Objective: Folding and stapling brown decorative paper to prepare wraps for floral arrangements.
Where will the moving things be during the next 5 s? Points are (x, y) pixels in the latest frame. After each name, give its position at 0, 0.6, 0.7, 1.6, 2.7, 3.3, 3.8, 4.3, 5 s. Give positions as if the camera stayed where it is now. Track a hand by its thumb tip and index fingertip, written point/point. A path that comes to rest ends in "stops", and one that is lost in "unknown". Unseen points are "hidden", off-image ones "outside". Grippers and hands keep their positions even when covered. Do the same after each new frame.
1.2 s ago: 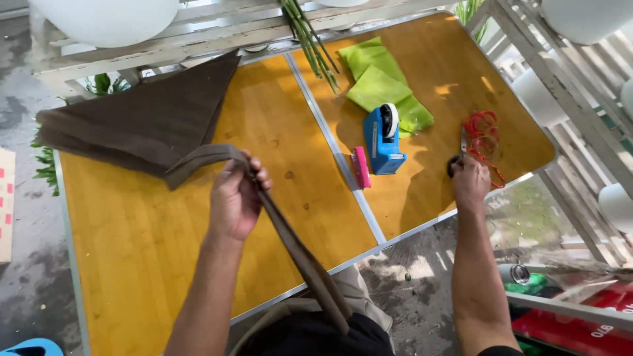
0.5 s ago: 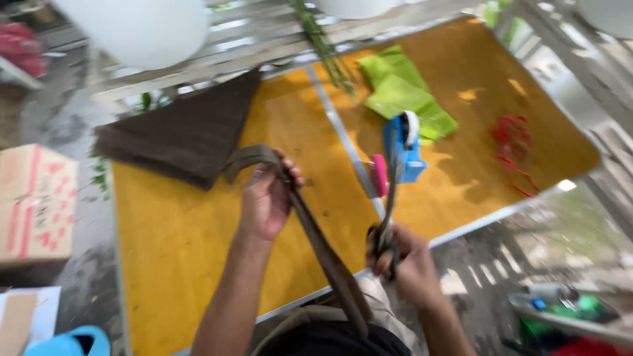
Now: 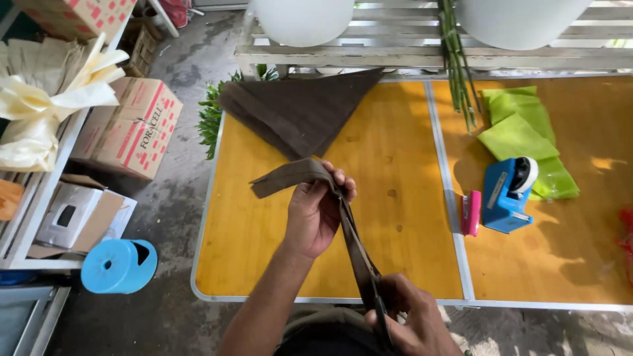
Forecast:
long folded brown paper strip: (341, 201) (338, 198) (338, 201) (335, 201) (342, 186) (341, 201) (341, 204) (337, 203) (343, 206)
black-handled scissors: (371, 275) (361, 267) (359, 266) (360, 273) (362, 275) (360, 272) (359, 274) (361, 284) (354, 273)
left hand: (327, 178)/(331, 172) (327, 183)/(329, 176) (328, 184)/(331, 179) (331, 186)/(335, 184) (346, 206)/(341, 170) (345, 213)/(336, 186) (342, 208)/(336, 181) (339, 208)/(329, 176) (346, 210)/(340, 181)
right hand: (368, 313)/(369, 293) (351, 303)/(365, 284) (349, 302)/(366, 282) (349, 310)/(366, 283) (352, 306)/(359, 291) (351, 308)/(366, 287) (351, 309)/(367, 283) (350, 317)/(360, 294) (347, 311)/(360, 283)

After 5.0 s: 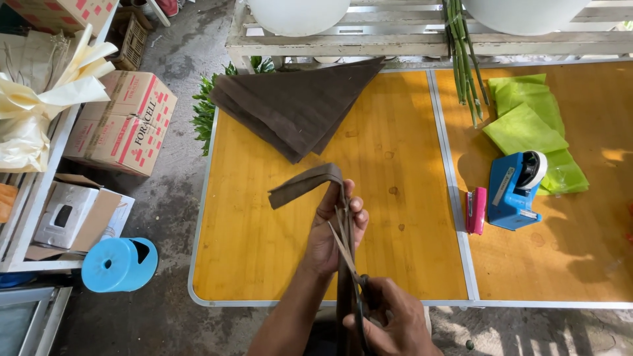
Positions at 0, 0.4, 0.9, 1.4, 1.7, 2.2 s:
long folded brown paper strip: (342, 208) (338, 201) (341, 208) (343, 210) (353, 210) (356, 205)
black-handled scissors: (355, 277) (369, 277) (365, 280) (364, 277) (374, 274) (373, 268)
left hand: (345, 212)/(339, 182) (339, 201)/(325, 182) (345, 217)/(335, 185) (351, 222)/(341, 187) (356, 216)/(348, 183) (349, 194)/(349, 196)
right hand: (347, 316)/(360, 286) (357, 315)/(372, 291) (359, 317)/(367, 297) (356, 312)/(367, 290) (380, 308)/(365, 302) (371, 296)/(368, 290)

